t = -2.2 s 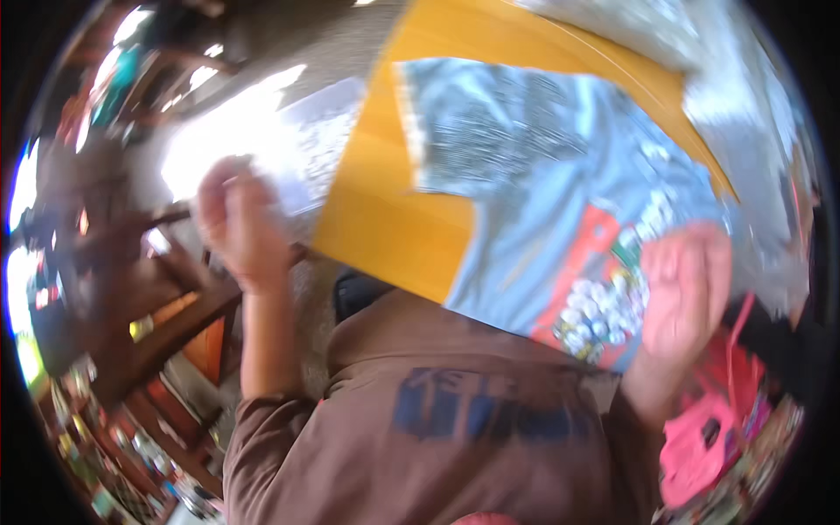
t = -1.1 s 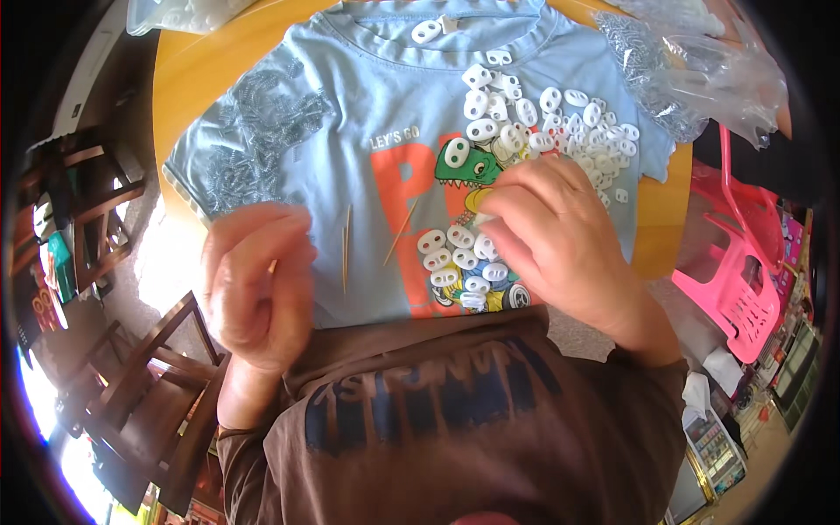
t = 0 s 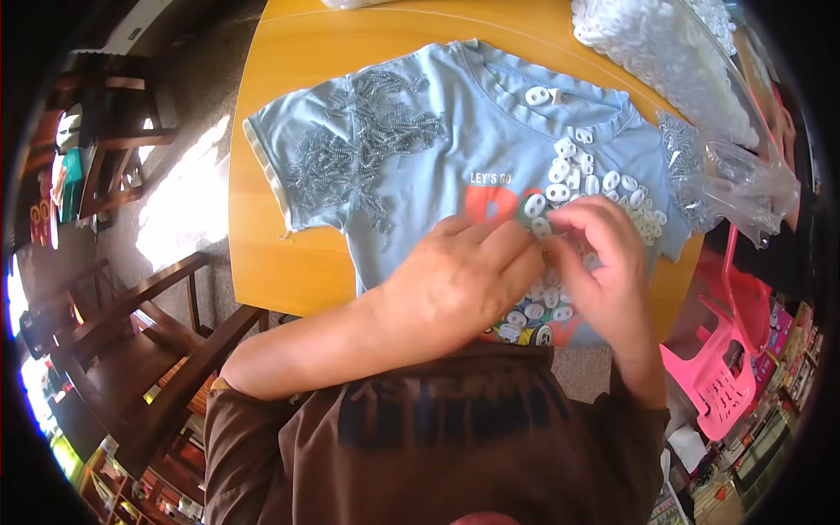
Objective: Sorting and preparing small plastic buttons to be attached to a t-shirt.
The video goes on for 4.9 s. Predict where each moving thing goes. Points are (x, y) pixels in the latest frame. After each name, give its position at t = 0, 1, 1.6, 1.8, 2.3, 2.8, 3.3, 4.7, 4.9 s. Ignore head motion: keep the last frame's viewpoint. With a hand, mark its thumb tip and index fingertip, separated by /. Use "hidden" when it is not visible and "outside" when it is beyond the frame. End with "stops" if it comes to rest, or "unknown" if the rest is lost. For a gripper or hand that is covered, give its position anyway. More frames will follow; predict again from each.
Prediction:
white plastic cord-lock insert: (541, 228) (440, 251) (443, 249) (438, 243) (390, 198) (405, 209) (407, 207) (401, 201) (376, 195)
small metal spring: hidden hidden hidden (444, 133) (445, 198) (423, 210) (424, 209) (414, 204) (394, 197)
left hand: (506, 280)/(519, 262) (425, 256)/(422, 243) (427, 256)/(424, 240) (425, 253)/(422, 236) (391, 217)/(379, 190) (396, 230)/(394, 195) (399, 227)/(396, 204) (394, 219)/(386, 196) (369, 208)/(363, 186)
right hand: (556, 240)/(563, 219) (481, 151)/(487, 142) (467, 126)/(474, 115) (467, 128)/(479, 130) (462, 209)/(462, 193) (445, 221)/(435, 207) (446, 221)/(438, 203) (429, 215)/(422, 187) (476, 205)/(472, 176)

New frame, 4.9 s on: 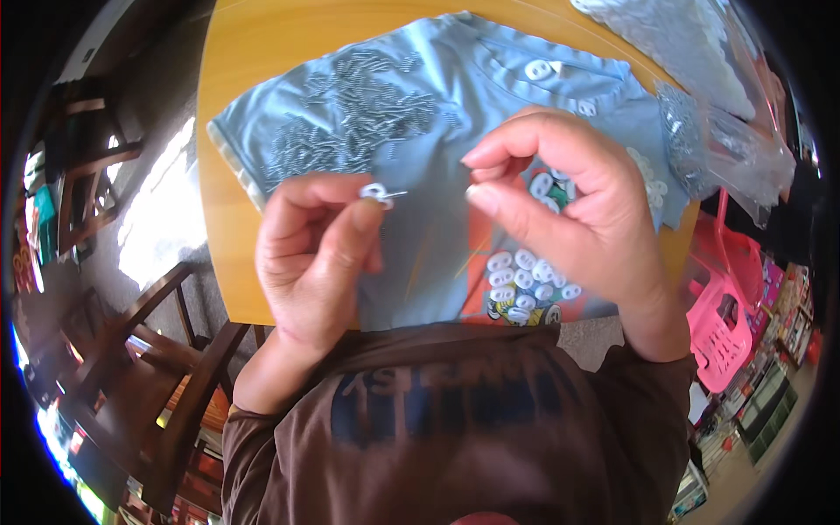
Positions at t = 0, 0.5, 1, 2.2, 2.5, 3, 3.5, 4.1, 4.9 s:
white plastic cord-lock insert: (375, 194) (382, 196) (379, 199) (489, 226) (475, 228) (465, 215) (475, 218) (470, 216) (482, 222)
small metal spring: (396, 194) (400, 197) (398, 201) (512, 232) (500, 231) (485, 217) (494, 219) (487, 215) hidden
white oval two-hole cord-lock shell: (541, 185) (541, 185) (539, 190) (529, 217) (527, 225) (510, 216) (513, 217) (507, 208) (503, 211)
left hand: (369, 211)/(358, 185) (373, 207)/(365, 184) (368, 211)/(363, 186) (470, 249)/(479, 190) (464, 238)/(468, 201) (455, 227)/(461, 190) (470, 226)/(471, 191) (465, 239)/(465, 203) (466, 247)/(478, 201)
right hand: (491, 197)/(486, 166) (555, 216)/(570, 206) (554, 198)/(562, 190) (558, 202)/(517, 179) (552, 214)/(517, 193) (534, 212)/(498, 204) (534, 202)/(498, 204) (520, 211)/(500, 173) (515, 221)/(506, 184)

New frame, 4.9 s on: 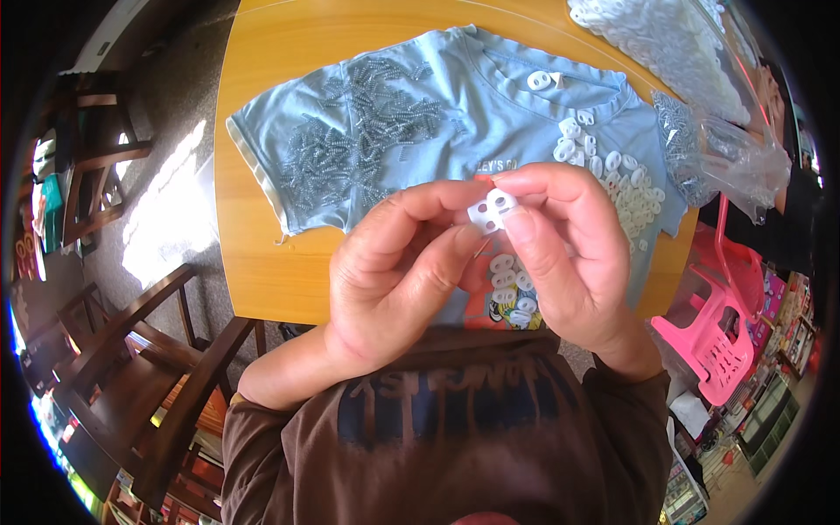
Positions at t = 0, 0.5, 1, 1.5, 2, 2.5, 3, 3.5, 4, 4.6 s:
white plastic cord-lock insert: (483, 217) (476, 222) (486, 236) (490, 244) (500, 251) (513, 256) (512, 254) (511, 252) hidden hidden
white oval two-hole cord-lock shell: (503, 205) (497, 220) (498, 222) (499, 229) (505, 238) (514, 248) (508, 259) (512, 243) (499, 250) hidden
left hand: (469, 241)/(480, 197) (468, 252)/(475, 192) (470, 259)/(484, 185) (472, 274)/(480, 207) (485, 283)/(481, 216) (494, 291)/(483, 250) (499, 288)/(482, 256) (498, 279)/(482, 245) (488, 271)/(483, 243) (155, 262)/(142, 252)
right hand: (514, 215)/(506, 180) (498, 238)/(497, 192) (491, 254)/(494, 187) (485, 261)/(491, 194) (498, 268)/(487, 204) (521, 264)/(496, 217) (524, 263)/(502, 230) (527, 257)/(497, 220) (516, 257)/(501, 212) (583, 201)/(562, 158)

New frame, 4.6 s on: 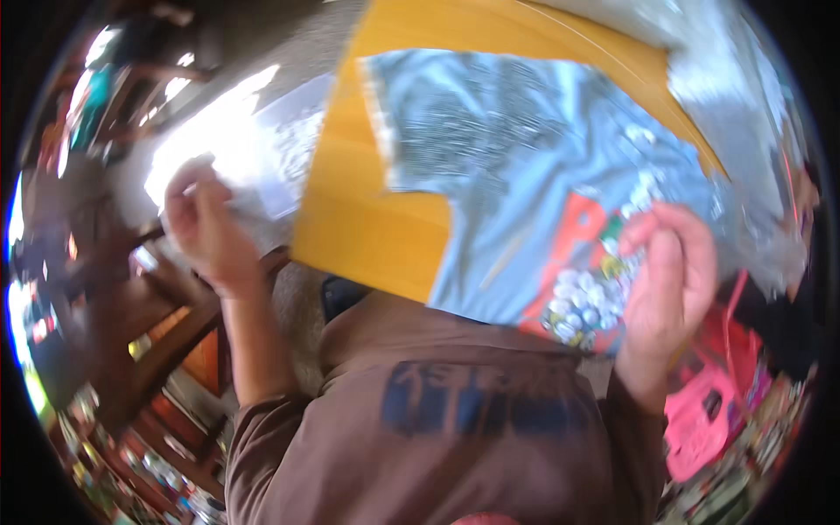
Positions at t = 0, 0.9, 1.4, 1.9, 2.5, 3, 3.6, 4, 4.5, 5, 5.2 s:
white plastic cord-lock insert: hidden hidden hidden hidden hidden hidden hidden hidden (524, 245) (526, 246) (511, 223)
left hand: (213, 176)/(201, 162) (561, 295)/(592, 279) (569, 270)/(590, 260) (620, 273)/(619, 270) (556, 306)/(595, 290) (535, 287)/(565, 267) (516, 275)/(542, 257) (516, 279)/(541, 259) (516, 251)/(525, 233) (515, 251)/(525, 235) (503, 235)/(510, 211)
right hand: (662, 237)/(654, 201) (710, 249)/(697, 215) (713, 236)/(701, 207) (726, 249)/(720, 222) (615, 195)/(622, 164) (565, 171)/(560, 121) (570, 163)/(574, 142) (555, 117)/(569, 118) (570, 123)/(582, 125) (561, 123)/(573, 126) (564, 142)/(579, 141)

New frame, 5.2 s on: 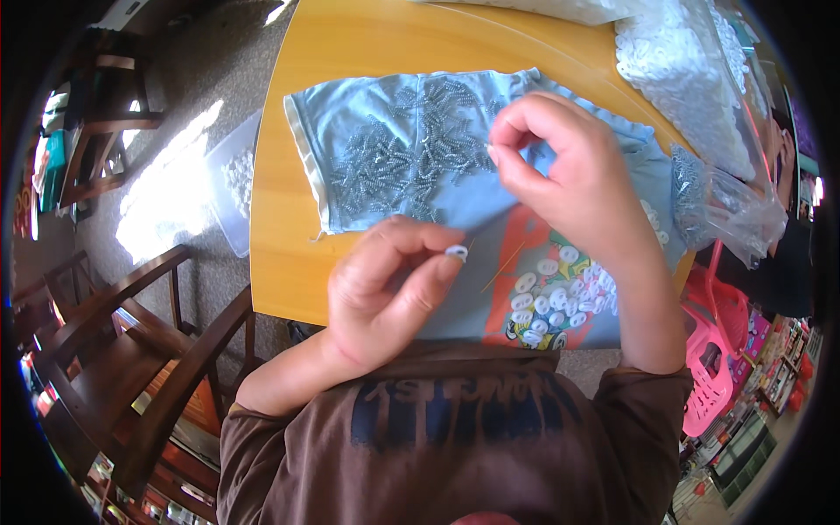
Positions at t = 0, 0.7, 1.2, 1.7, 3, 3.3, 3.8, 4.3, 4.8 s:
white plastic cord-lock insert: (455, 252) (457, 234) (468, 244) (456, 240) (473, 249) (478, 247) (502, 260) (505, 256) (516, 267)
small metal spring: (488, 146) (481, 203) (474, 248) (475, 245) (490, 255) (496, 254) (521, 263) (522, 258) (529, 259)
white oval two-hole cord-lock shell: (568, 253) hidden hidden hidden (547, 255) (548, 261) (538, 246) (532, 244) (528, 240)
left hand: (449, 266)/(452, 240) (446, 252)/(451, 216) (449, 259)/(454, 233) (445, 252)/(448, 222) (461, 261)/(464, 231) (469, 261)/(475, 225) (491, 271)/(500, 247) (496, 264)/(497, 247) (507, 275)/(509, 256)

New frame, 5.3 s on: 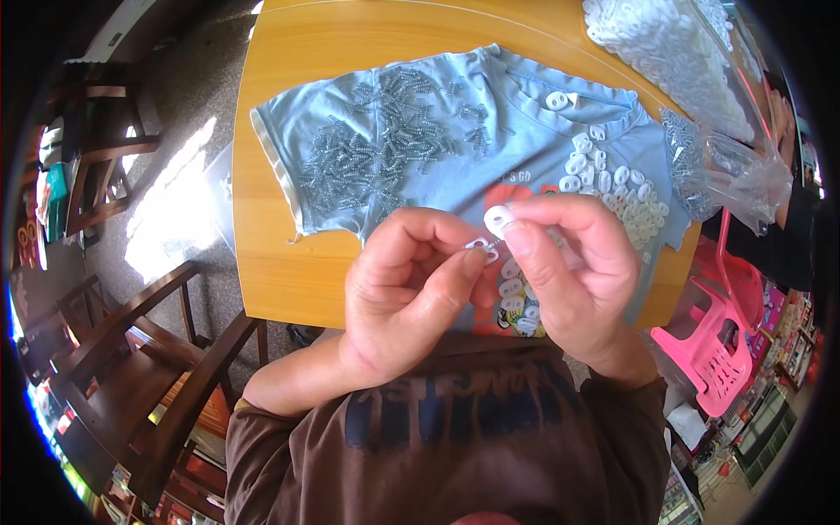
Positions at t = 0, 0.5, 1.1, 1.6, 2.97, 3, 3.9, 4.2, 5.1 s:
left hand: (473, 261)/(470, 241) (463, 255)/(455, 243) (465, 254)/(455, 240) (463, 252)/(453, 237) (468, 270)/(475, 196) (469, 272)/(476, 198) (464, 264)/(470, 206) (463, 257)/(469, 201) (477, 276)/(474, 221)
right hand: (516, 229)/(515, 212) (526, 220)/(528, 199) (515, 224)/(515, 204) (511, 225)/(512, 205) (493, 265)/(482, 205) (492, 264)/(482, 204) (505, 240)/(499, 206) (495, 248)/(485, 203) (492, 264)/(486, 212)

